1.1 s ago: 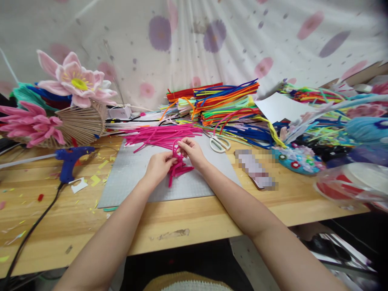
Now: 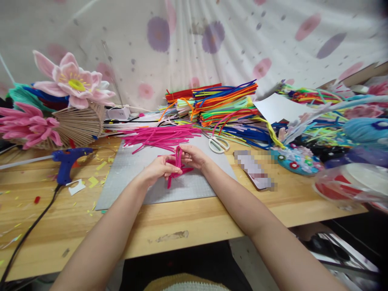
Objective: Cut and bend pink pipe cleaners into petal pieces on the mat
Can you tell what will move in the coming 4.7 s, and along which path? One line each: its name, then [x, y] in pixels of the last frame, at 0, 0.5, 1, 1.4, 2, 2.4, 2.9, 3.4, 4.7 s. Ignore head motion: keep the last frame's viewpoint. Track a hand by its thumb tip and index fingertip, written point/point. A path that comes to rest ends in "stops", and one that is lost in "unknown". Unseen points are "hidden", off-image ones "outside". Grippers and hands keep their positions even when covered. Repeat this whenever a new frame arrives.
pink pipe cleaner: [178, 157] [179, 157] [180, 159] [179, 158] [170, 157] hidden hidden hidden hidden
pink pipe cleaner: hidden hidden hidden hidden hidden hidden [158, 145] [168, 146] [165, 147]
left hand: [196, 170]/[197, 161] [198, 168]/[198, 162] [196, 170]/[198, 166] [196, 169]/[196, 164] [174, 154]/[169, 151] [157, 149]/[151, 147] [157, 144]/[157, 144] [173, 147]/[174, 147] [187, 154]/[185, 152]
right hand: [194, 146]/[192, 150] [192, 145]/[193, 147] [191, 148]/[190, 150] [191, 146]/[191, 148] [187, 154]/[187, 155] [191, 142]/[189, 147] [188, 138]/[187, 138] [191, 147]/[192, 146] [184, 145]/[188, 148]

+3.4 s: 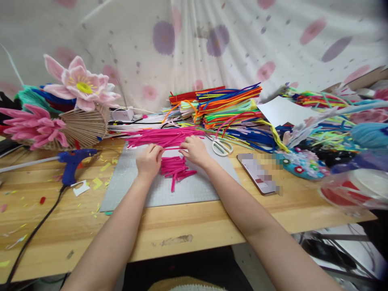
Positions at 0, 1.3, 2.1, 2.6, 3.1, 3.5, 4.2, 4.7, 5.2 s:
left hand: [177, 149]/[178, 149] [191, 157]/[189, 154] [192, 160]/[190, 160] [191, 161]/[191, 161] [192, 163]/[194, 162] [191, 159]/[191, 159] [171, 149]/[171, 149] [176, 150]/[176, 149] [189, 155]/[189, 156]
right hand: [195, 149]/[196, 149] [188, 148]/[192, 150] [191, 144]/[190, 147] [194, 144]/[189, 143] [193, 144]/[191, 146] [194, 143]/[197, 143] [194, 147]/[194, 146] [196, 139]/[197, 142] [189, 144]/[194, 148]

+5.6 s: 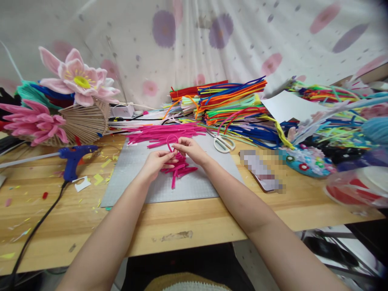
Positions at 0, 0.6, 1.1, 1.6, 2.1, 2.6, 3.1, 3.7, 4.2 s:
pink pipe cleaner: [170, 141] [175, 137] [175, 143] [178, 145] [181, 145] [178, 145] [171, 153] hidden hidden
pink pipe cleaner: hidden hidden hidden hidden hidden hidden [164, 142] [171, 144] [169, 142]
left hand: [192, 152]/[192, 153] [186, 149]/[187, 149] [194, 152]/[189, 158] [196, 155]/[191, 160] [195, 153]/[193, 157] [188, 154]/[189, 154] [166, 144]/[167, 147] [175, 145]/[176, 145] [179, 144]/[179, 148]
right hand: [188, 144]/[193, 147] [192, 139]/[196, 144] [194, 138]/[192, 141] [196, 135]/[192, 141] [197, 135]/[196, 136] [196, 134]/[199, 139] [188, 147]/[191, 150] [197, 144]/[194, 141] [191, 142]/[191, 145]

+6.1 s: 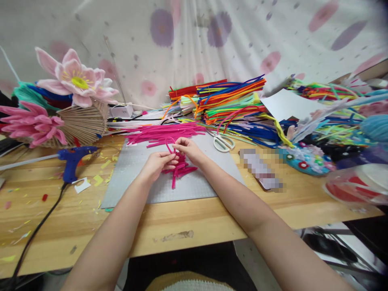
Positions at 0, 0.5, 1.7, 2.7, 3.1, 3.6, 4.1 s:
pink pipe cleaner: [169, 144] [177, 149] [180, 149] hidden hidden hidden hidden
pink pipe cleaner: hidden hidden [161, 144] [169, 148] [175, 142] [168, 138] [169, 141]
left hand: [190, 155]/[192, 155] [194, 160]/[195, 160] [194, 160]/[194, 159] [169, 147]/[169, 148] [179, 146]/[180, 147] [177, 143]/[176, 146] [190, 150]/[189, 146]
right hand: [187, 145]/[192, 145] [192, 135]/[186, 141] [197, 139]/[194, 140] [197, 141]/[196, 139] [200, 138]/[201, 133] [188, 141]/[190, 142] [186, 145]/[191, 146]

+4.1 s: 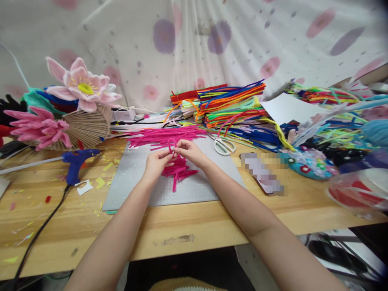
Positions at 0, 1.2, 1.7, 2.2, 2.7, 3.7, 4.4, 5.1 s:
pink pipe cleaner: [171, 144] [177, 150] [180, 152] [178, 150] hidden hidden hidden hidden
pink pipe cleaner: hidden [164, 146] [164, 146] [164, 146] [171, 148] [174, 144] [177, 150] [183, 154]
left hand: [191, 153]/[190, 149] [195, 162]/[193, 162] [196, 163]/[196, 162] [188, 158]/[187, 155] [170, 151]/[169, 151] [193, 154]/[194, 155] [195, 161]/[197, 161] [199, 166]/[201, 167]
right hand: [187, 148]/[192, 149] [193, 140]/[189, 145] [195, 143]/[194, 145] [196, 142]/[199, 143] [201, 138]/[202, 144] [192, 142]/[195, 144] [195, 143]/[195, 146] [196, 144]/[193, 147]

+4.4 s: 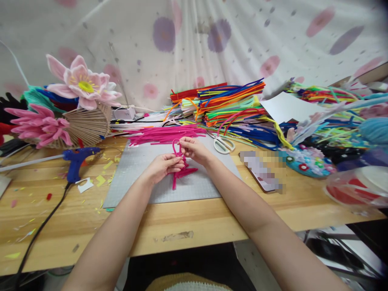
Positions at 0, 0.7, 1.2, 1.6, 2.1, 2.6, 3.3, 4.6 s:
pink pipe cleaner: hidden hidden hidden [169, 141] [172, 144] [172, 136] [172, 145] [181, 148]
left hand: [194, 159]/[196, 159] [199, 164]/[201, 165] [186, 154]/[187, 153] [173, 145]/[171, 141] [175, 143]/[176, 143] [182, 145]/[182, 145] [192, 153]/[190, 153] [196, 155]/[195, 156]

